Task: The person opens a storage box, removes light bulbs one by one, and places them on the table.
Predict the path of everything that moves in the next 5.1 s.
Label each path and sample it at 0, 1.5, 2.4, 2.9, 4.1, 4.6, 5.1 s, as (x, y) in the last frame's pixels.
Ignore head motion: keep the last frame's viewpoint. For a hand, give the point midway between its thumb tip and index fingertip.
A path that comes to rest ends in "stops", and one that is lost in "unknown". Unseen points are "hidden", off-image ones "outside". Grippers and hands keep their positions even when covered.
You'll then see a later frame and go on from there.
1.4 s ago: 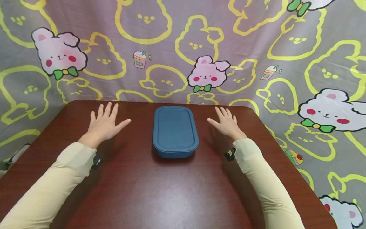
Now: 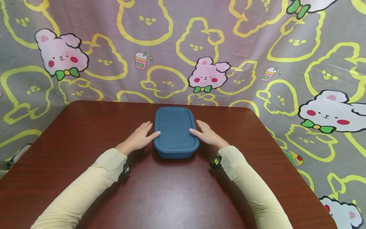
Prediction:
blue box lid: (176, 129) (178, 122) (140, 114) (121, 122) (119, 140) stops
right hand: (193, 125) (194, 119) (164, 113) (144, 123) (135, 140) (135, 140) (143, 121)

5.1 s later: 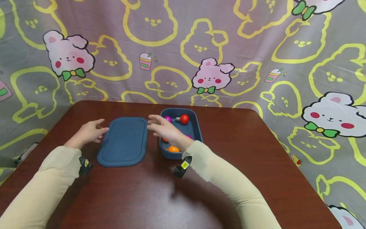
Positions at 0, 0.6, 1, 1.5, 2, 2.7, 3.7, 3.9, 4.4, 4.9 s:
orange light bulb: (173, 149) (173, 149) (173, 149) (172, 149) (172, 149) (184, 136) (210, 120) (212, 122) (212, 128) (212, 129)
left hand: (108, 122) (150, 124) (161, 134) (164, 139) unknown
right hand: (147, 122) (169, 129) (170, 143) (169, 148) (170, 149) (182, 133) (209, 117) (212, 119) (211, 125) (212, 126)

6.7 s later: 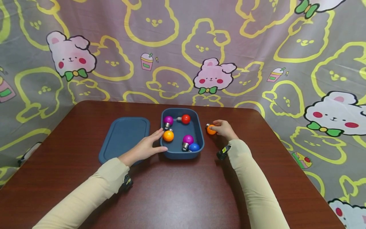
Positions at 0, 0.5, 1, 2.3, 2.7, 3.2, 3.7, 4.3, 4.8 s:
orange light bulb: (211, 130) (210, 130) (210, 130) (209, 130) (215, 129) (220, 129) stops
right hand: (212, 126) (211, 126) (210, 126) (209, 126) (215, 126) (219, 126) (219, 126) (221, 117) (200, 117)

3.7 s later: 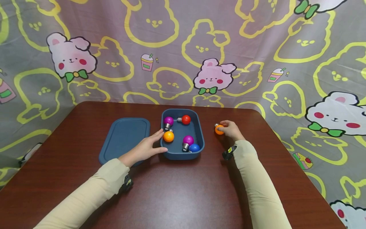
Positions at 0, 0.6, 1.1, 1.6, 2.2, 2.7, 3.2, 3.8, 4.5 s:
purple light bulb: (189, 141) (189, 141) (189, 141) (189, 141) (184, 141) (187, 135) (195, 126) (224, 113) (238, 124)
right hand: (219, 126) (221, 118) (200, 117) (181, 135) (181, 142) (183, 135) (194, 123) (226, 110) (238, 121)

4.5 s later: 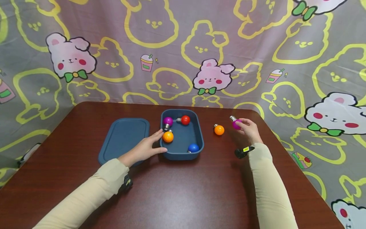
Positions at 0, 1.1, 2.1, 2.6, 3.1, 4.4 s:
purple light bulb: (237, 125) (232, 129) (231, 129) stops
right hand: (237, 121) (230, 127) (229, 127) (229, 126) (230, 125) (187, 136)

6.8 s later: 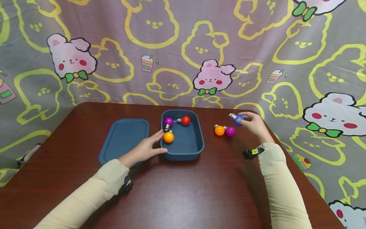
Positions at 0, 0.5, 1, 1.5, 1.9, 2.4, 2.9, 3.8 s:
blue light bulb: (238, 120) (244, 126) (243, 132) stops
right hand: (238, 118) (244, 123) (242, 129) (242, 130) (242, 130) (242, 130) (243, 130) (248, 125)

